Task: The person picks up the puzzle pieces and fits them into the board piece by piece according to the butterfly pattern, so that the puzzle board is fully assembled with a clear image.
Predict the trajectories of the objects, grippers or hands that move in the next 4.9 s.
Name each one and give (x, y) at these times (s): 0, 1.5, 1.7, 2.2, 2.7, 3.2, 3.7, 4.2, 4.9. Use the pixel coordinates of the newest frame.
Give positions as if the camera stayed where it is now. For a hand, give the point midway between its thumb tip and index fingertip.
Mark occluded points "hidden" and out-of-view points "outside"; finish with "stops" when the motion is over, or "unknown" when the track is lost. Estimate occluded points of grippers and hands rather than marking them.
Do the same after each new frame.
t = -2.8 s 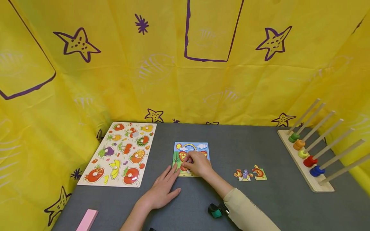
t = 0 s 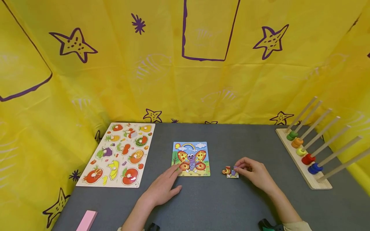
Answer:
purple butterfly body puzzle piece: (231, 172) (192, 164) stops
right hand: (234, 170) (191, 166) (191, 166) (191, 169) (192, 169) (205, 166) (235, 168) (256, 173) (257, 173)

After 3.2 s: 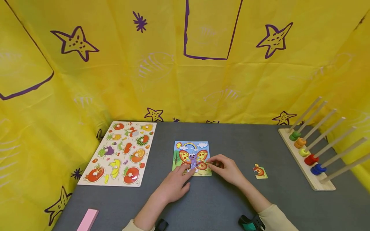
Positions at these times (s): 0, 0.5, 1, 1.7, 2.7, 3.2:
orange and green wing puzzle piece: (260, 171) (260, 171) (260, 171) (262, 170) (203, 165) (201, 166)
right hand: (206, 166) (236, 168) (258, 173) (259, 173) (205, 165) (204, 165)

